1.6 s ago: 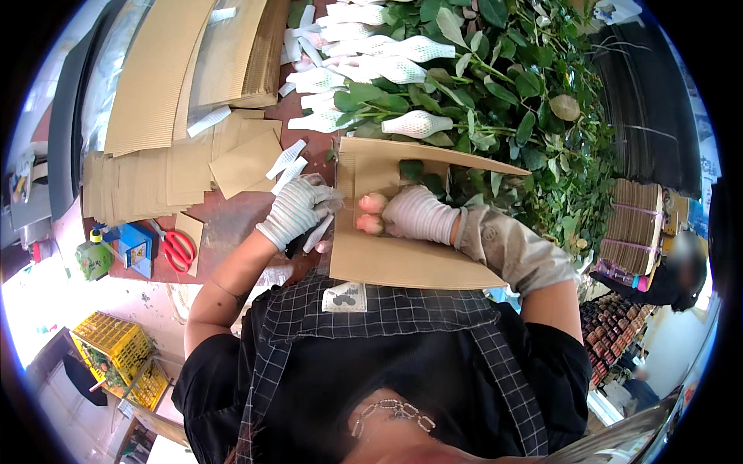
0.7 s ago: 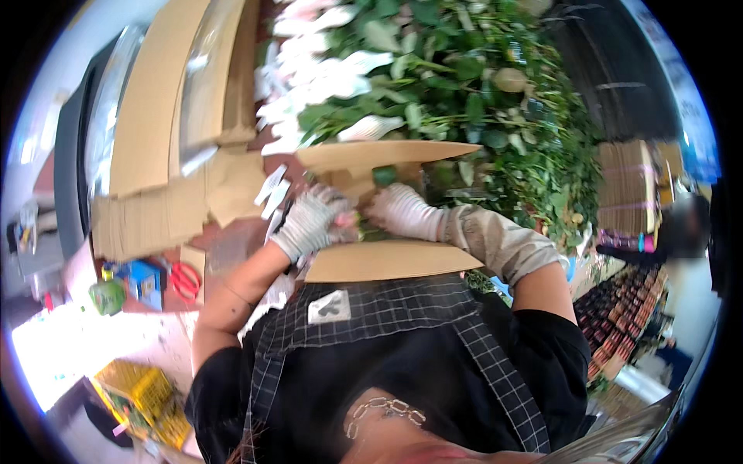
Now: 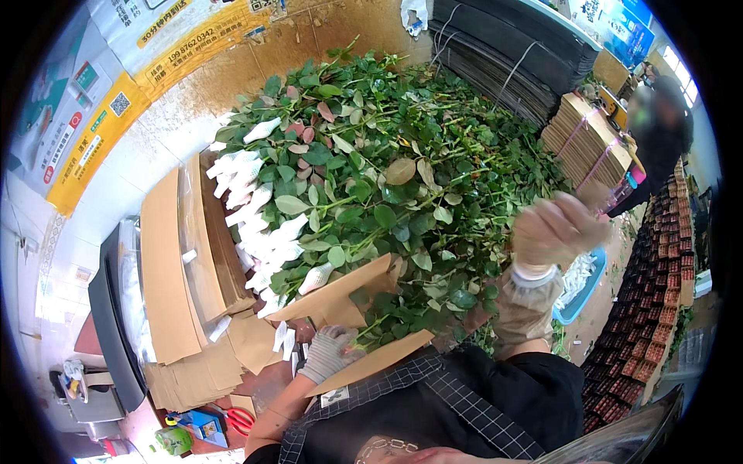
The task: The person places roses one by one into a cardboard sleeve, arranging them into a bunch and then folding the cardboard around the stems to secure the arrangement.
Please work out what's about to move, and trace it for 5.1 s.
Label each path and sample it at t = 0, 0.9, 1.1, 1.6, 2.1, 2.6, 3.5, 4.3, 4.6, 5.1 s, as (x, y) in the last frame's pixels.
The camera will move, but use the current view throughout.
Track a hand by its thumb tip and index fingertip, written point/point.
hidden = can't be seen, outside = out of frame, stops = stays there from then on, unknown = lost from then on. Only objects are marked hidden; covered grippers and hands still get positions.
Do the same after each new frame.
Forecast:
netted rose with reddish leaves: hidden (344, 114) (345, 131) (375, 212) stops
pink rose with leafy stem: hidden hidden hidden hidden (342, 120) (337, 104) (363, 24) (511, 0) (468, 94) (424, 252)
white foam net sleeve: hidden hidden hidden hidden hidden hidden hidden hidden (298, 119) (337, 267)
left hand: (361, 356)/(354, 335) (365, 353)/(359, 335) (363, 352)/(360, 334) (369, 354)/(363, 332) (362, 357)/(358, 341) (364, 354)/(358, 335) (317, 354)/(312, 340) (288, 91)/(275, 64) (273, 238)/(264, 150) (340, 267)/(361, 237)
right hand: (586, 239)/(579, 243) (317, 128)/(308, 120) (317, 161)/(302, 118) (369, 219)/(360, 202) (332, 125)/(327, 121) (329, 98)/(328, 93) (352, 26)/(357, 19) outside (498, 116)/(486, 91) (402, 272)/(384, 232)

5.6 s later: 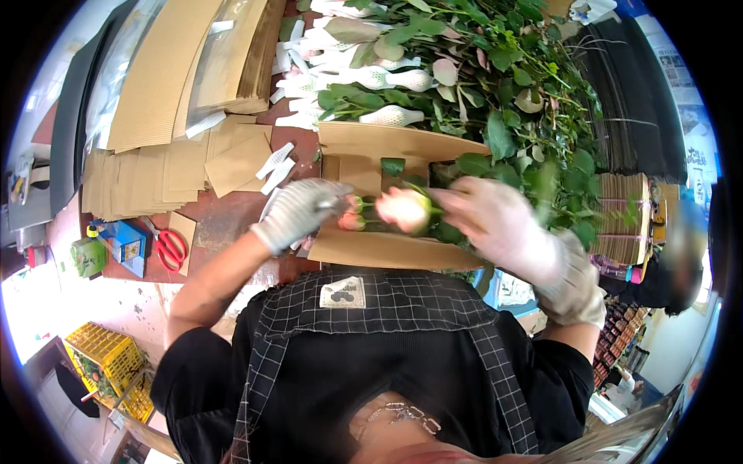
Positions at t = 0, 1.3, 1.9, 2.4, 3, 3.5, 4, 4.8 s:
pink rose with leafy stem: (499, 211) (443, 210) (441, 210) (443, 199) stops
white foam net sleeve: (331, 204) (273, 191) stops
netted rose with green leaves: hidden hidden hidden hidden (421, 62) (407, 84) hidden hidden
pink rose with leafy stem: hidden hidden hidden hidden hidden outside (478, 41) (448, 184)
white foam net sleeve: hidden hidden hidden hidden hidden outside (402, 18) (356, 173)
left hand: (339, 208)/(343, 191) (347, 212)/(354, 200) (339, 218)/(341, 206) (361, 217)/(366, 195) (353, 228)/(356, 207) (351, 228)/(352, 215) (354, 227)/(355, 210) (355, 223)/(356, 207)
right hand: (457, 213)/(442, 192) (370, 231)/(379, 226) (375, 215)/(387, 211) (382, 214)/(391, 206) (432, 37)/(430, 32) outside unknown

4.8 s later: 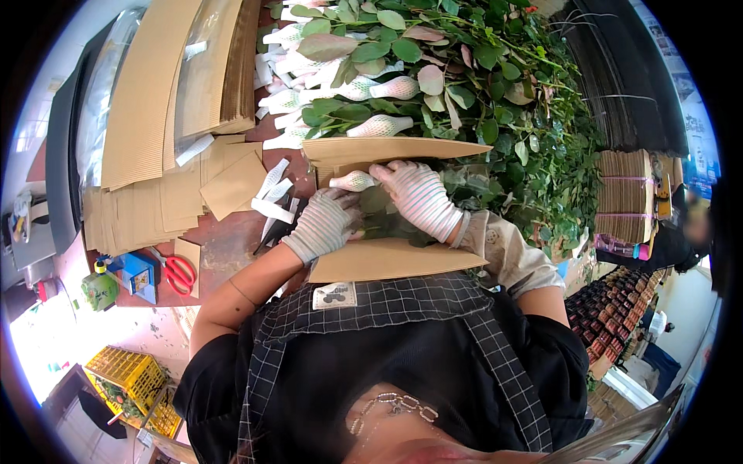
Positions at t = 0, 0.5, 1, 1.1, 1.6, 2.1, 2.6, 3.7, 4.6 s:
folded cardboard sleeve: (385, 211) (385, 211) (385, 211) (385, 211) (385, 211) (359, 203) (376, 202) (386, 207) (386, 207)
pink rose with leafy stem: (447, 186) (443, 183) (442, 181) (450, 186) (458, 202) stops
white foam net sleeve: (353, 181) (348, 181) (298, 188) (290, 186) stops
left hand: (357, 230)/(356, 214) (333, 188)/(331, 176) (305, 201)/(305, 189) (350, 215)/(353, 190) (360, 218)/(359, 187) (342, 215)/(341, 182) (353, 219)/(352, 184) (366, 230)/(359, 191) (368, 229)/(356, 192)
right hand: (388, 187)/(375, 175) (383, 183)/(371, 169) (384, 183)/(365, 168) (383, 183)/(369, 170) (525, 189)/(519, 175) (396, 260)/(396, 242) (400, 254)/(407, 244) outside outside

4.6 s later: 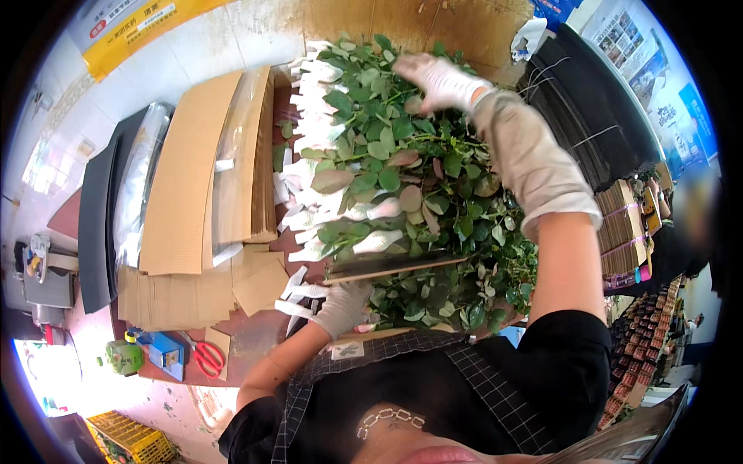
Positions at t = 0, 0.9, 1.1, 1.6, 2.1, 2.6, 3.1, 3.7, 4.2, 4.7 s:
netted rose with green leaves: hidden (408, 9) (391, 53) (391, 53) (391, 53) hidden hidden hidden hidden hidden
netted rose with green leaves: hidden hidden (388, 112) (609, 60) (535, 90) (453, 168) (449, 166) (450, 138) stops
pink rose with leafy stem: hidden hidden hidden hidden hidden (386, 69) (385, 53) (373, 57) (612, 71) (549, 230)
white foam net sleeve: hidden hidden hidden hidden hidden hidden hidden (294, 48) hidden (253, 223)
left hand: (377, 322)/(365, 291) (374, 320)/(367, 295) (377, 321)/(369, 292) (371, 319)/(369, 288) (339, 214)/(341, 208) (339, 86)/(327, 64) (338, 49)/(332, 33) (305, 46)/(288, 45) (385, 209)/(370, 99) (200, 225)/(236, 191)
right hand: (413, 90)/(393, 66) outside (355, 96)/(338, 95) unknown

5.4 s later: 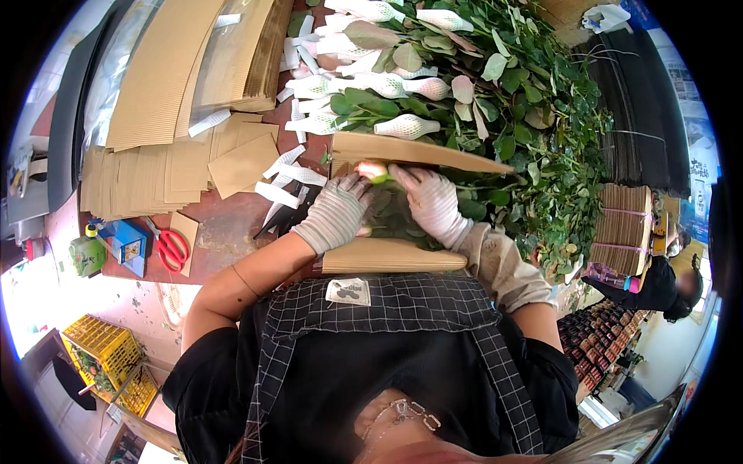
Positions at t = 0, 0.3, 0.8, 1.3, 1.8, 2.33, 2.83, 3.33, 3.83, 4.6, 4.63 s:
pink rose with leafy stem: (462, 188) (474, 216) (466, 206) (450, 188) (443, 177) (461, 183) (461, 183) (461, 183) (461, 183) hidden hidden
white foam net sleeve: (281, 110) (290, 123) (290, 123) (290, 123) (290, 123) (290, 123) (290, 123) (290, 123) (290, 123) hidden hidden
cardboard sheet with clear film: (157, 70) (157, 70) (157, 70) (157, 70) (157, 70) (157, 70) (181, 20) (148, 71) stops
large corrugated cardboard sheet: hidden hidden hidden hidden hidden hidden (214, 2) (214, 2) (174, 14) (411, 127) (407, 127)
left hand: (366, 227)/(366, 194) (363, 245)/(368, 209) (364, 248)/(371, 208) (365, 230)/(373, 205) (302, 207)/(300, 195) (276, 201)/(273, 189) (136, 117)/(130, 87) (206, 137)/(189, 115) (188, 50)/(185, 27) (354, 226)/(344, 240) (351, 223)/(341, 239)
right hand: (412, 194)/(392, 171) (424, 219)/(406, 198) (414, 197)/(392, 177) (381, 182)/(378, 170) (382, 201)/(371, 174) (401, 225)/(385, 204) (611, 370)/(596, 380) (608, 307)/(582, 319) outside/(288, 32) (368, 226)/(349, 191) (368, 226)/(348, 189)

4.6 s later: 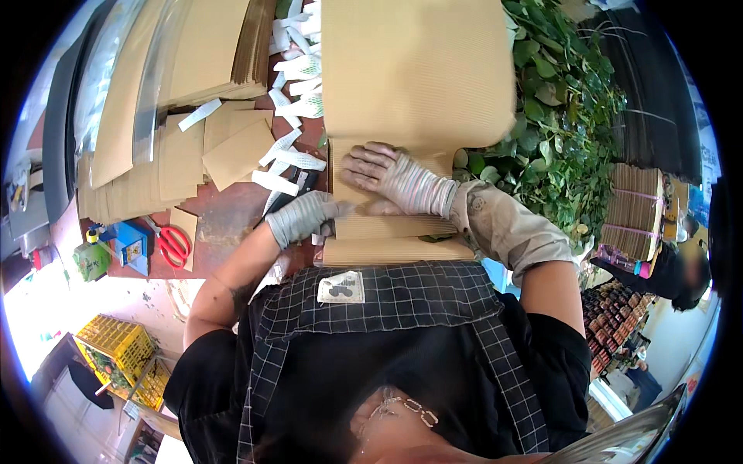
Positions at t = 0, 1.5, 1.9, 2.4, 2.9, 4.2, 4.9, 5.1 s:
large corrugated cardboard sheet: (409, 104) (416, 87) (416, 87) (416, 87) (416, 87) (475, 128) (462, 119) (462, 119)
small cardboard square: (238, 154) (373, 190) (377, 189) (385, 185) stops
left hand: (354, 207)/(345, 223) (359, 204)/(346, 202) (334, 199)/(326, 198) (329, 192)/(325, 176) (360, 222)/(370, 166) (366, 223)/(372, 168) (368, 204)/(374, 166) (381, 214)/(386, 165)
right hand: (372, 209)/(350, 172) (396, 210)/(392, 170) (370, 230)/(367, 171) (365, 221)/(364, 164) (429, 203)/(427, 194) (641, 178)/(601, 124) (601, 21)/(601, 18) unknown

